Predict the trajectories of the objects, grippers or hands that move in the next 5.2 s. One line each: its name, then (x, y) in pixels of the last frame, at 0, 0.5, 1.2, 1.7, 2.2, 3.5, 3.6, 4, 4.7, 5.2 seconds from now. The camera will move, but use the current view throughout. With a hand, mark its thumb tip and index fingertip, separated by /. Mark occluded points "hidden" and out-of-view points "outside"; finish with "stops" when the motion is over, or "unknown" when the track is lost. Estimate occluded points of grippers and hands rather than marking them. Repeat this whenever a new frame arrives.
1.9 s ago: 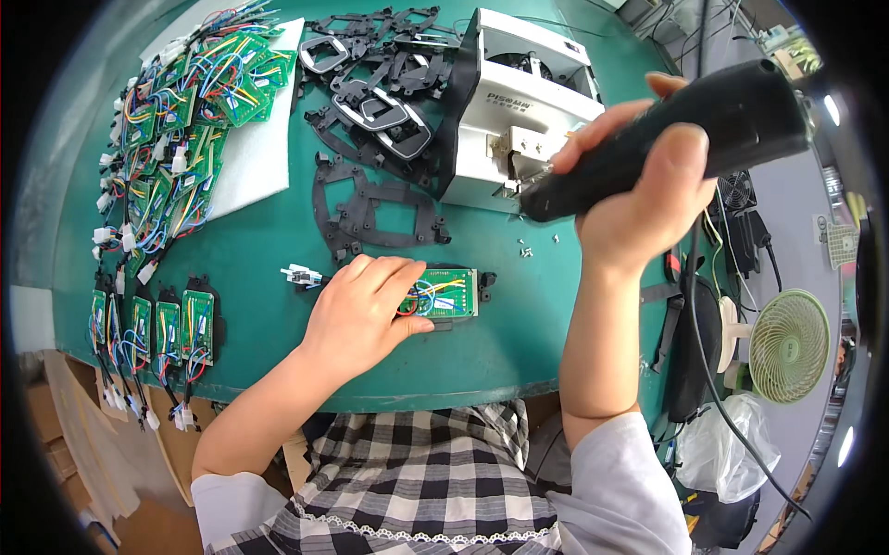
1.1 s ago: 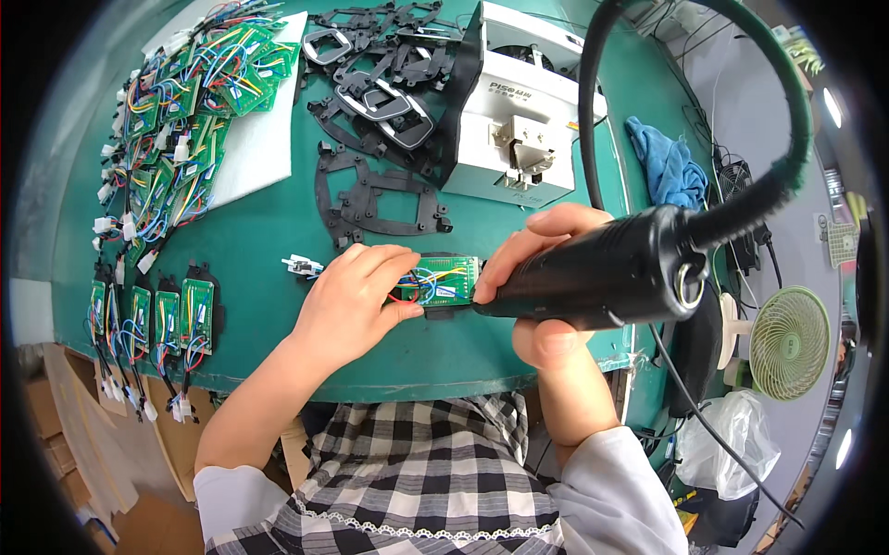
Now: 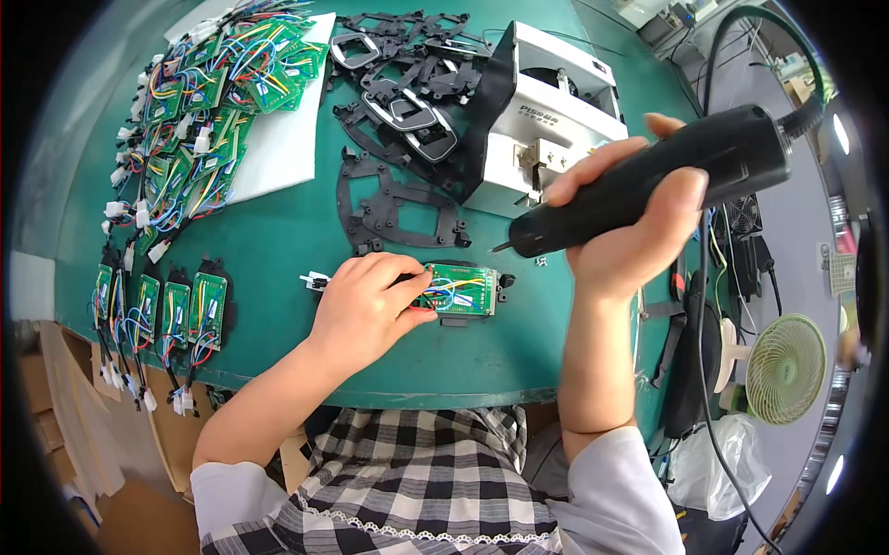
black electric screwdriver: (650, 183) (510, 149) (611, 192) (729, 164) (700, 165) (609, 235) (615, 234) (632, 235) (617, 236) (626, 239)
green circuit board with wires: (460, 290) (455, 294) (454, 290) (459, 290) (461, 287) (459, 298) (476, 288) (106, 286) (114, 291) (114, 291)
black plastic bracket: (463, 294) (457, 299) (447, 295) (460, 295) (464, 292) (464, 302) (480, 293) (111, 282) hidden hidden
black plastic bracket with silver trim: (397, 105) (397, 105) (397, 105) (397, 105) (397, 105) (397, 105) (397, 105) (397, 105) (397, 105) (365, 66)
left hand: (425, 318)/(428, 281) (427, 319)/(431, 284) (417, 310)/(414, 280) (419, 299)/(422, 279) (419, 296)/(427, 276) (447, 306)/(454, 262) (460, 320)/(471, 266) (116, 307)/(99, 293) (321, 179)/(316, 157) (351, 84)/(347, 92)
right hand: (699, 177)/(642, 116) (440, 189)/(470, 122) (590, 184)/(593, 155) (754, 157)/(703, 103) (721, 171)/(672, 110) (695, 228)/(618, 159) (702, 220)/(630, 156) (703, 219)/(652, 174) (683, 215)/(629, 176) (691, 225)/(638, 184)

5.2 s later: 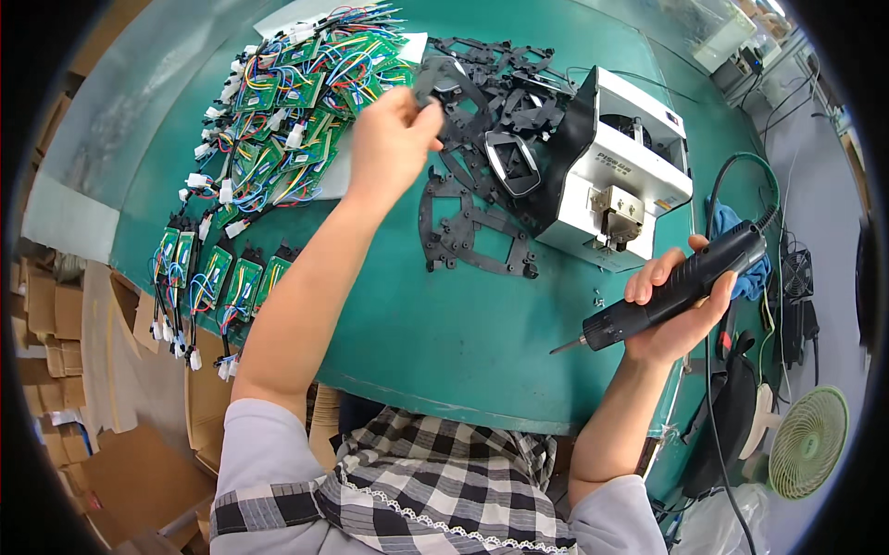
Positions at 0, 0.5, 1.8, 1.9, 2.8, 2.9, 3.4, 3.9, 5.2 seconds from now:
black electric screwdriver: (675, 287) (687, 296) (679, 291) (679, 292) (679, 291) (683, 293) (701, 282) (750, 224) (683, 289)
black plastic bracket with silver trim: (453, 94) (479, 294) (511, 335) stops
green circuit board with wires: hidden hidden (424, 96) (424, 96) (455, 47) (522, 177) (511, 315) (509, 297) (511, 332)
green circuit board with wires: hidden hidden (271, 41) (301, 47) hidden hidden hidden hidden hidden
left hand: (439, 109)/(435, 116) (449, 329)/(430, 288) (293, 60)/(266, 27) (330, 72)/(289, 34) (420, 95)/(421, 94) (455, 190)/(461, 180) (492, 345)/(488, 299) (481, 327)/(480, 288) (478, 349)/(490, 314)
right hand: (736, 279)/(693, 235) (751, 294)/(714, 242) (738, 288)/(701, 241) (738, 287)/(701, 240) (735, 287)/(700, 242) (738, 289)/(703, 244) (757, 287)/(723, 234) (775, 212)/(758, 167) (682, 307)/(664, 236)

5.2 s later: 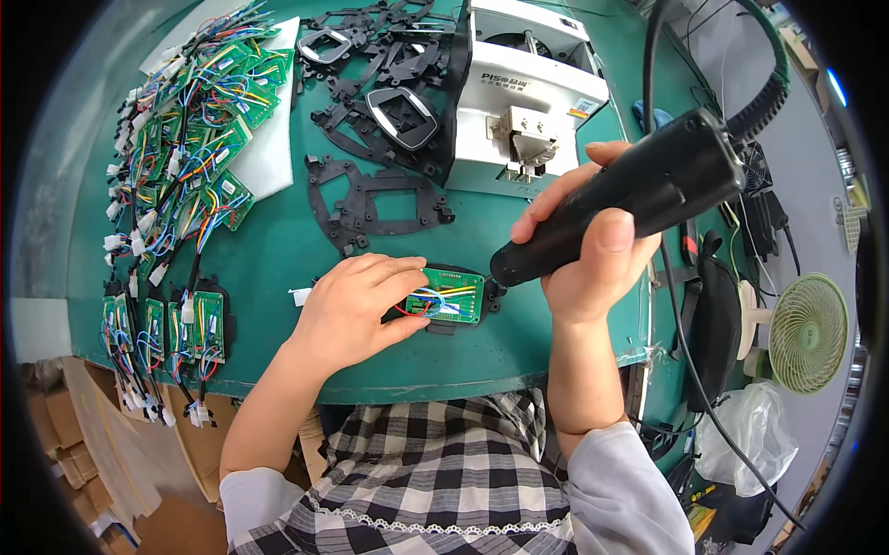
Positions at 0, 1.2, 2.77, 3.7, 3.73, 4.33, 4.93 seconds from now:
black electric screwdriver: (621, 198) (674, 102) (670, 105) (745, 160) (742, 153) (684, 104) (529, 121)
black plastic bracket with silver trim: (449, 301) (456, 285) stops
green circuit board with wires: (446, 296) (452, 281) stops
left hand: (419, 322)/(419, 283) (428, 318)/(410, 285) (425, 309)/(415, 279) (494, 156)/(491, 132) (488, 125)/(483, 106) (442, 316)/(406, 251) (431, 311)/(417, 283)
right hand: (622, 220)/(584, 144) (703, 75)/(644, 39) (704, 84)/(655, 44) (847, 193)/(776, 84) (844, 175)/(776, 87) (713, 67)/(668, 44) (497, 131)/(486, 79)

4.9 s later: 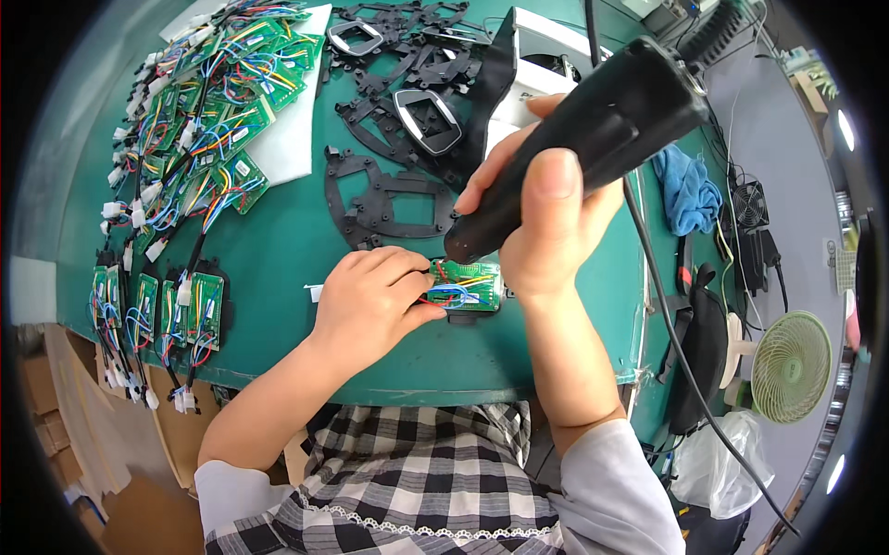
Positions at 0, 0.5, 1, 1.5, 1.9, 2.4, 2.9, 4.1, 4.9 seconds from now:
black electric screwdriver: (576, 150) (502, 152) (723, 156) (668, 165) (544, 199) (504, 239) (644, 224) (657, 232) (652, 229)
black plastic bracket with silver trim: (464, 290) (458, 295) (467, 288) (467, 286) (460, 295) (419, 275) (365, 249) (141, 303) (141, 303)
green circuit board with wires: (463, 284) (449, 288) (463, 282) (464, 282) (455, 286) (413, 268) (358, 244) (139, 299) (139, 299)
black plastic bracket with silver trim: (428, 121) (428, 121) (428, 121) (428, 121) (428, 121) (428, 121) (428, 121) (432, 294) (431, 289)
left hand: (436, 316)/(425, 287) (435, 313)/(423, 286) (437, 299)/(427, 278) (428, 285)/(426, 277) (427, 280)/(422, 273) (422, 285)/(419, 275) (353, 293)/(333, 229) (422, 276)/(440, 257) (237, 156)/(224, 113)
right hand: (560, 158)/(532, 100) (439, 216)/(454, 131) (776, 161)/(722, 92) (729, 158)/(650, 94) (523, 250)/(502, 149) (437, 336)/(446, 178) (728, 212)/(666, 154) (725, 227)/(676, 183) (721, 223)/(671, 179)

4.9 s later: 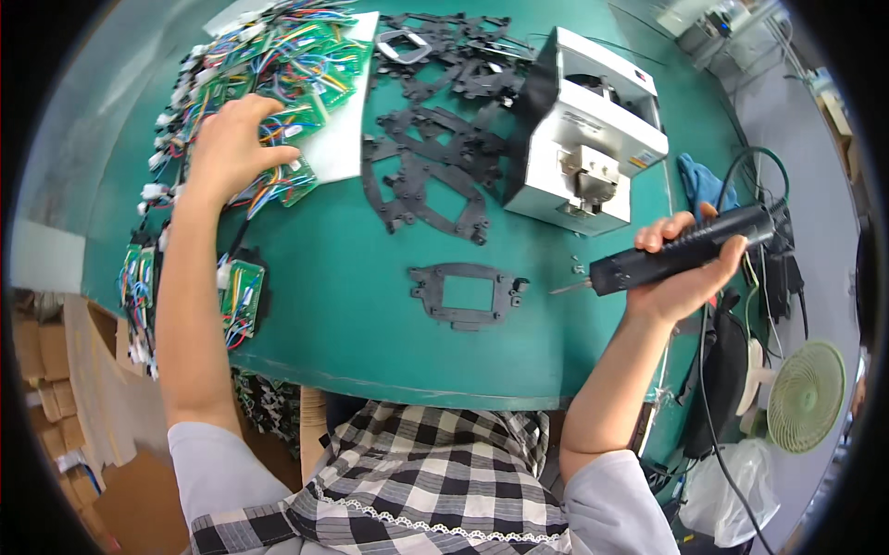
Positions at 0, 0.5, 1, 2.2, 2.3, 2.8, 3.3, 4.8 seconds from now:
black electric screwdriver: (681, 250) (732, 231) (732, 184) (670, 235) (660, 230) (630, 216) (697, 218) (646, 292)
black plastic bracket with silver trim: (468, 294) (468, 294) (468, 294) (473, 296) (472, 296) (473, 297) (480, 297) (490, 287)
green circuit board with wires: (289, 122) (186, 78) (419, 206) (469, 293) (470, 293) (470, 293) (476, 294) (487, 284)
left hand: (284, 152)/(273, 109) (217, 82)/(186, 68) (373, 239)/(391, 178) (449, 322)/(454, 273) (451, 323)/(455, 273) (450, 323)/(458, 274) (454, 326)/(461, 275) (457, 316)/(456, 261)
right hand: (746, 246)/(700, 202) (798, 250)/(757, 178) (773, 173)/(745, 129) (714, 243)/(668, 175) (689, 236)/(653, 170) (617, 240)/(605, 165) (746, 222)/(700, 164) (628, 352)/(619, 221)

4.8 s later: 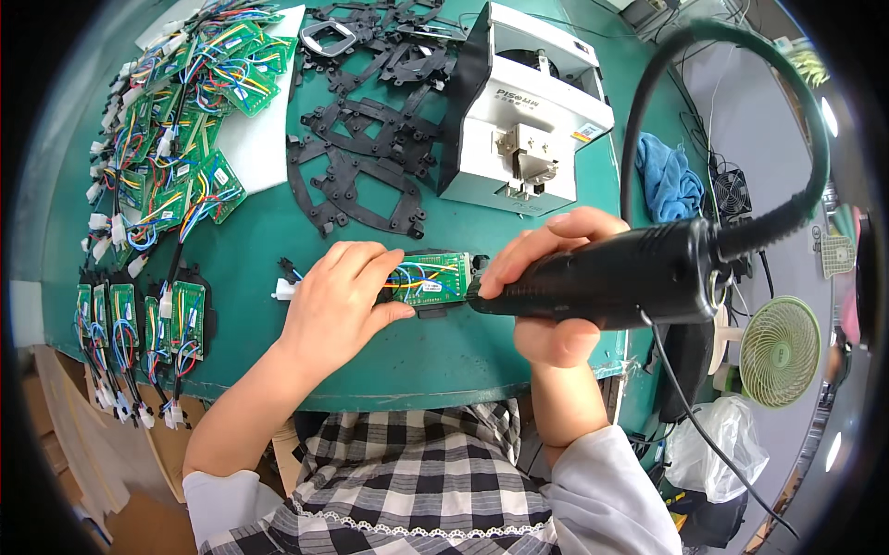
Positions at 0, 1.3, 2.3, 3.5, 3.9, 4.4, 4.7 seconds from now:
black electric screwdriver: (600, 277) (511, 140) (557, 155) (683, 137) (677, 171) (700, 145) (683, 135)
left hand: (404, 314)/(395, 258) (411, 313)/(404, 276) (408, 313)/(401, 279) (399, 291)/(401, 270) stops
right hand: (586, 348)/(564, 201) (454, 176)/(468, 104) (586, 159)/(534, 89) (732, 124)/(677, 76) (711, 150)/(662, 96) (767, 152)/(706, 80) (716, 112)/(683, 79)

